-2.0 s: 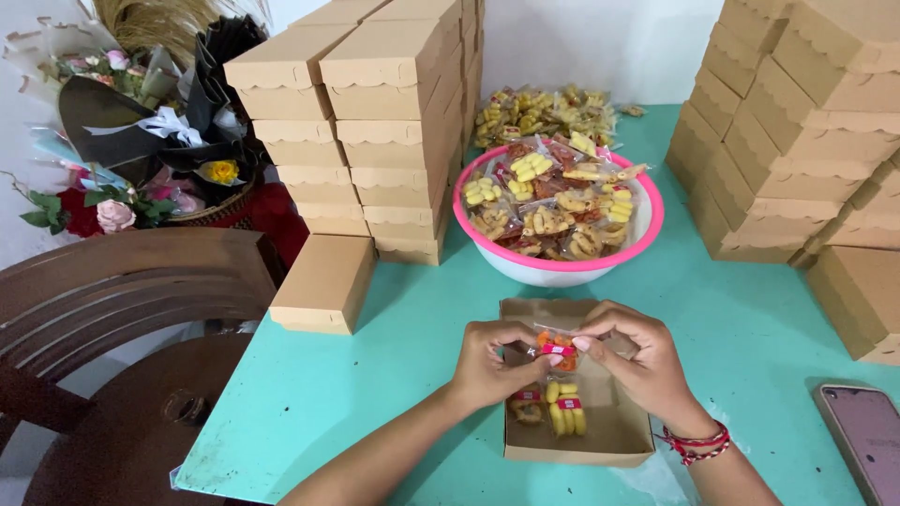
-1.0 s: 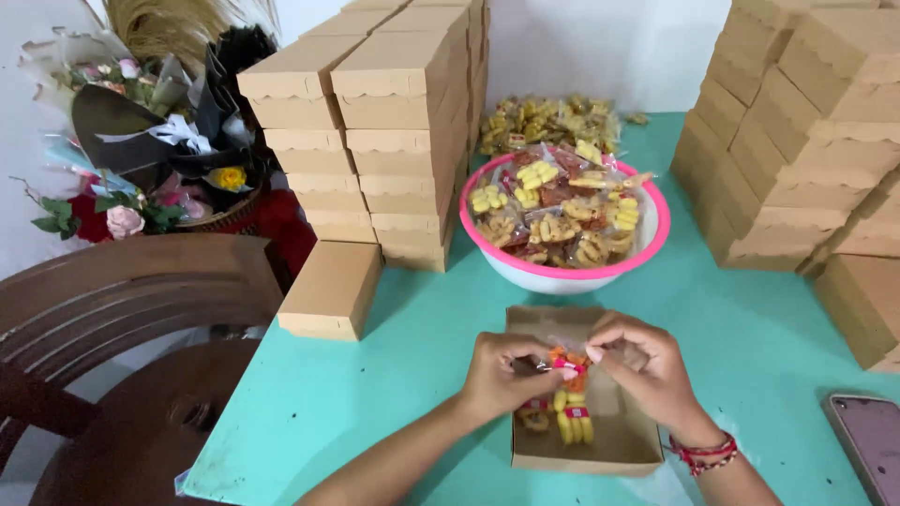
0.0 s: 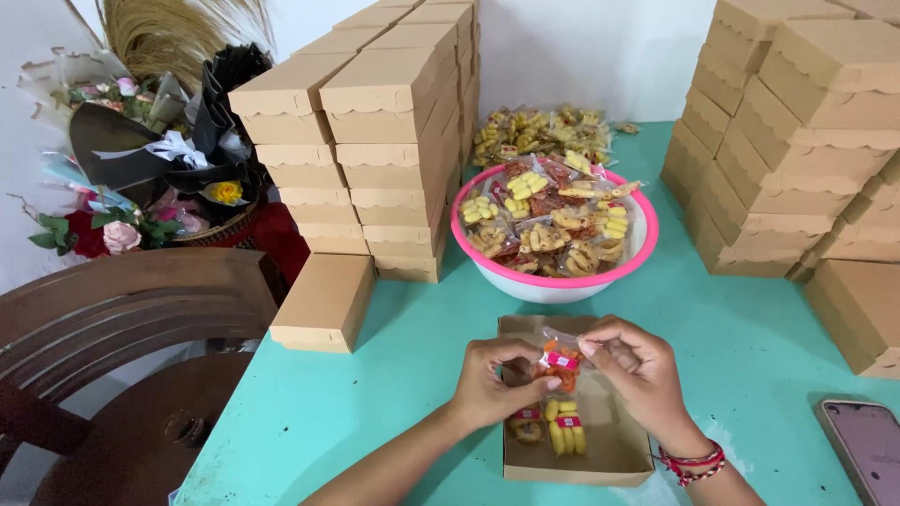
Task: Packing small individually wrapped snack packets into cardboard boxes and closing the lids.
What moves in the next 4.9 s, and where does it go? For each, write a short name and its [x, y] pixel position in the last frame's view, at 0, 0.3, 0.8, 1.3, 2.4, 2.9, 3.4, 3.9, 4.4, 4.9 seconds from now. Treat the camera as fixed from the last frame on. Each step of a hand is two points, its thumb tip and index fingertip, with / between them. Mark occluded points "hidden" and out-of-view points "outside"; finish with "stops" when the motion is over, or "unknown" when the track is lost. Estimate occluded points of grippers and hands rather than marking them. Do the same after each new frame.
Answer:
orange snack packet with pink label: [560, 363] [554, 361] [545, 365] [546, 365] [554, 360] [556, 355] [563, 352] [555, 341] [561, 341] [582, 336]
left hand: [560, 378]/[553, 368] [554, 372]/[546, 366] [550, 377]/[538, 371] [549, 373]/[534, 374] [555, 373]/[552, 361] [556, 369]/[551, 361] [552, 366]/[556, 349] [541, 355]/[530, 348] [545, 359]/[533, 344] [487, 309]/[463, 289]
right hand: [584, 348]/[580, 348] [572, 360]/[570, 348] [566, 368]/[566, 364] [573, 362]/[565, 357] [584, 353]/[576, 348] [587, 346]/[584, 343] [590, 343]/[587, 340] [579, 353]/[600, 288] [558, 364]/[572, 300] [588, 363]/[594, 288]

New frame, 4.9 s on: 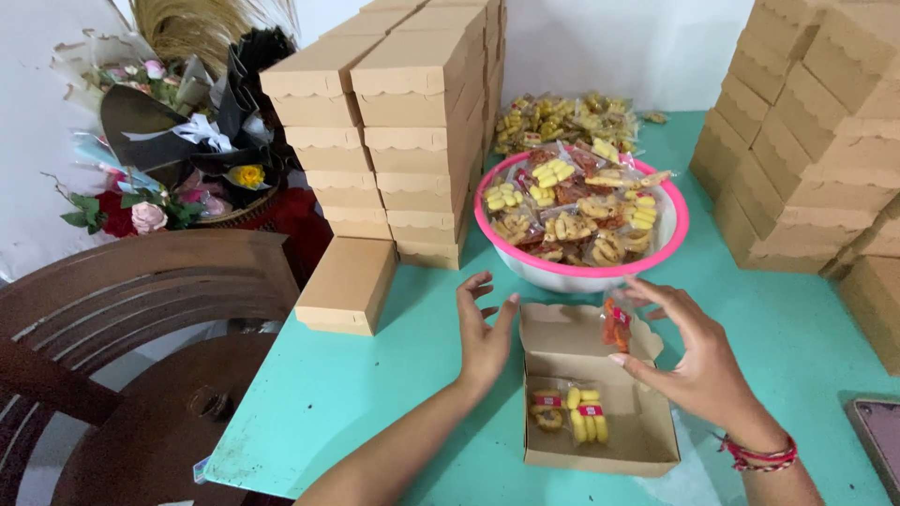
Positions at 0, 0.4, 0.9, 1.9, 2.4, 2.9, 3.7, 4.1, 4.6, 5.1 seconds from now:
orange snack packet with pink label: [616, 325] [595, 404] [600, 411] [623, 435] [623, 435] [623, 435] [623, 435] hidden hidden hidden
brown cardboard box with scalloped lid: [596, 398] [597, 397] [594, 395] [600, 404] [593, 376] [587, 335] [582, 358] stops
left hand: [512, 296]/[488, 276] [529, 302]/[503, 289] [530, 303]/[513, 292] [509, 311]/[496, 296] [507, 295]/[479, 262] [515, 294]/[510, 254] [508, 308]/[523, 308] [523, 330]/[536, 295] [526, 351]/[536, 296] [525, 362]/[537, 299]
right hand: [617, 353]/[625, 278] [600, 432]/[565, 358] [622, 427]/[572, 387] [648, 309]/[654, 336] [657, 315]/[667, 321] [666, 306]/[670, 292] [664, 322]/[631, 321] [630, 357]/[603, 320] [621, 372]/[597, 324] [617, 381]/[594, 322]

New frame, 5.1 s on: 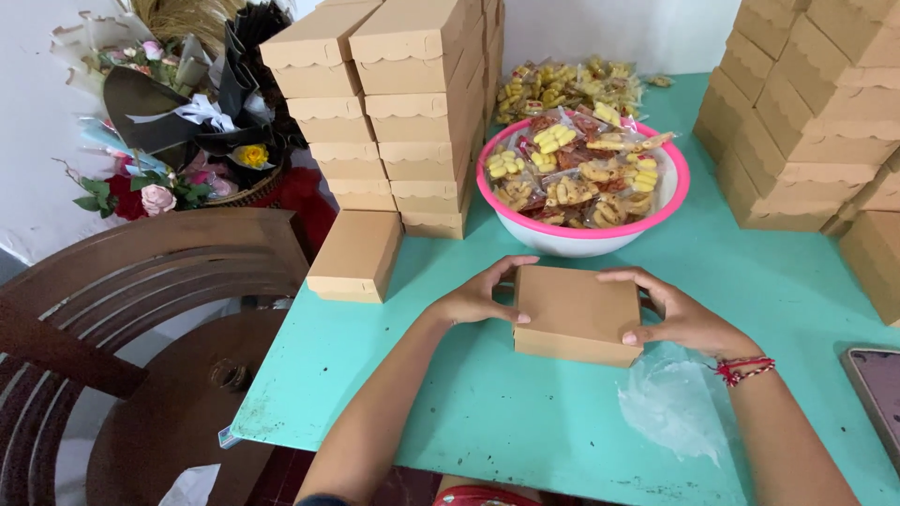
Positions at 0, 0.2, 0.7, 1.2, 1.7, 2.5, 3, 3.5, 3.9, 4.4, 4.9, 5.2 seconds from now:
left hand: [527, 319]/[538, 261] [527, 324]/[539, 262] [526, 322]/[530, 248] [530, 321]/[528, 248] [513, 259]/[511, 280] [520, 271]/[521, 298] [520, 267]/[516, 291] [529, 283]/[515, 310] [532, 298]/[513, 313] [533, 301]/[517, 316] [532, 340]/[527, 262] [545, 348]/[527, 239]
right hand: [615, 334]/[594, 281] [615, 334]/[593, 269] [619, 336]/[611, 244] [617, 338]/[609, 254] [642, 270]/[645, 291] [633, 274]/[634, 299] [639, 266]/[640, 294] [627, 290]/[648, 317] [624, 292]/[646, 322] [624, 297]/[643, 324] [631, 333]/[660, 352] [632, 337]/[650, 355]

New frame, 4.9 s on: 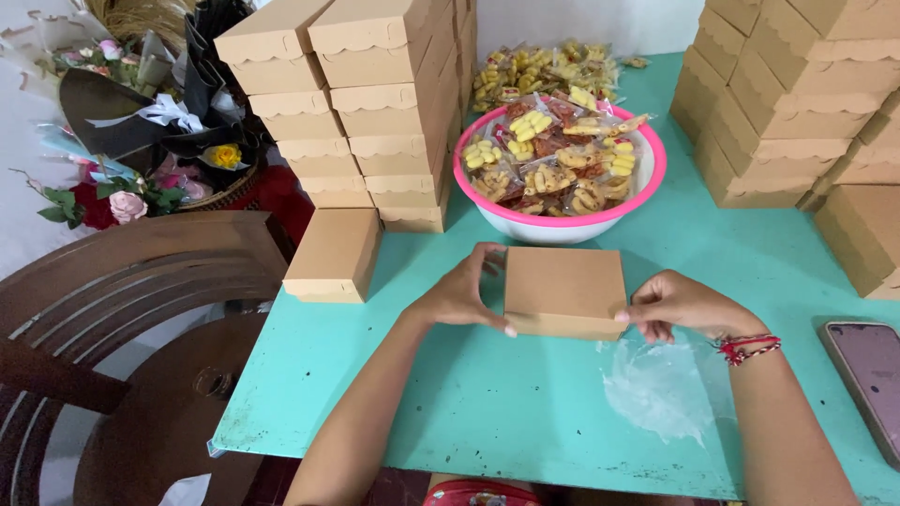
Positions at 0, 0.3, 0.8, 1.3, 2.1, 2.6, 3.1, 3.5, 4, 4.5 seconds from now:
brown cardboard box with scalloped lid: [565, 291] [568, 291] [564, 292] [543, 305] [318, 237] stops
left hand: [515, 332]/[507, 253] [528, 339]/[506, 229] [528, 336]/[521, 255] [502, 363]/[473, 270] [344, 273]/[256, 253] [352, 269]/[266, 252] [365, 274]/[252, 273] [359, 277]/[266, 270] [357, 274]/[266, 268] [368, 295]/[261, 292]
right hand: [614, 318]/[643, 335] [615, 322]/[633, 339] [614, 320]/[635, 333] [643, 297]/[633, 317] [613, 305]/[593, 306] [613, 309]/[588, 308] [614, 301]/[590, 298] [611, 298]/[589, 293] [611, 299]/[589, 294] [655, 241]/[653, 237]

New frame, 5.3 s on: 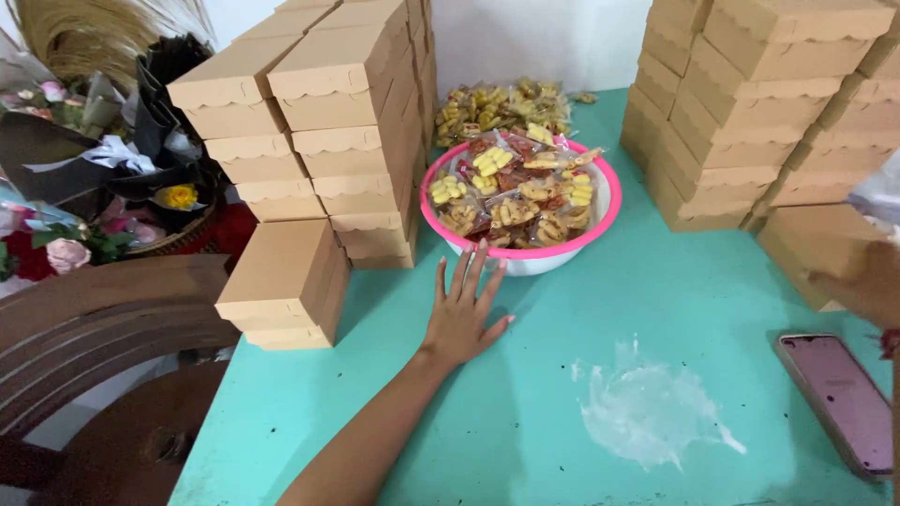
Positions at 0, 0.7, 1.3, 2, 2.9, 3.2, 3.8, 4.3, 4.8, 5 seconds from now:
brown cardboard box with scalloped lid: hidden [680, 283] [554, 342] [566, 340] [561, 341] [555, 342] [554, 340] [554, 320] [560, 324] [562, 333]
left hand: [514, 313]/[507, 261] [525, 341]/[490, 259] [518, 388]/[487, 282] [521, 407]/[495, 318] [516, 404]/[500, 296] [515, 409]/[503, 302] [511, 407]/[493, 294] [514, 416]/[483, 286] [513, 435]/[495, 298] [510, 437]/[502, 302]

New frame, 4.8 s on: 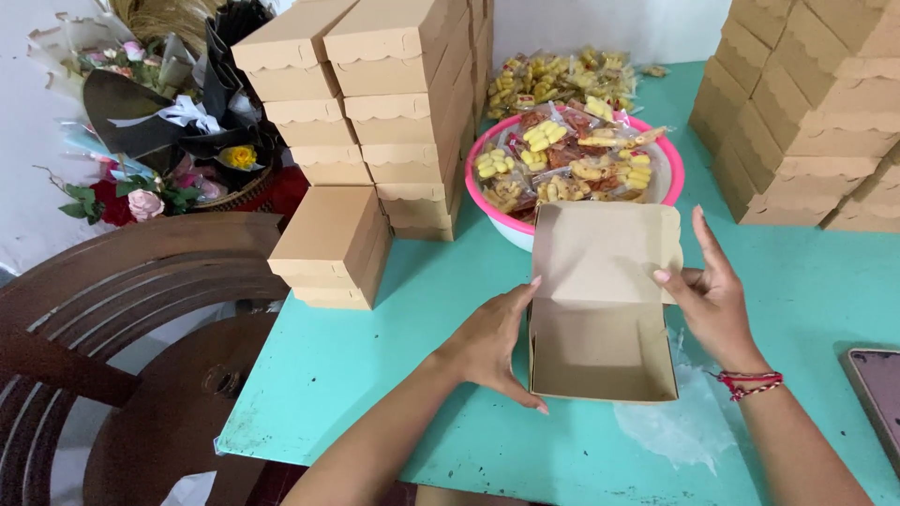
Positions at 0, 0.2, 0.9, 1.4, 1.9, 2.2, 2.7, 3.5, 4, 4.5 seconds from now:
brown cardboard box with scalloped lid: [602, 312] [603, 321] [616, 350] [614, 362] [599, 346] [587, 335] [582, 327] [581, 334] stops
left hand: [540, 414]/[536, 279] [537, 416]/[543, 284] [538, 432]/[564, 300] [539, 438]/[572, 309] [538, 418]/[555, 300] [537, 401]/[540, 288] [531, 396]/[536, 286] [522, 410]/[541, 293] [524, 403]/[532, 280] [529, 368]/[521, 254]
right hand: [662, 271]/[700, 209] [683, 262]/[682, 223] [746, 245]/[692, 271] [718, 248]/[676, 294] [688, 251]/[642, 266] [672, 257]/[633, 261] [666, 263]/[632, 264] [647, 273]/[631, 267] [643, 276]/[636, 266] [672, 254]/[676, 231]

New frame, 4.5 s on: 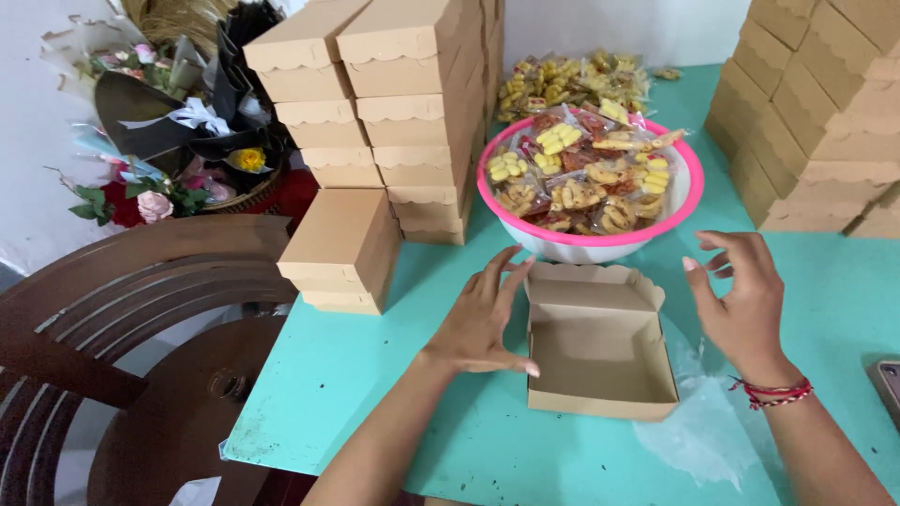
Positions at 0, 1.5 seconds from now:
golden cookie packet with pink label: [575, 193] [616, 268]
left hand: [542, 376]/[534, 259] [581, 317]/[555, 253]
right hand: [690, 259]/[693, 236] [627, 281]/[631, 244]

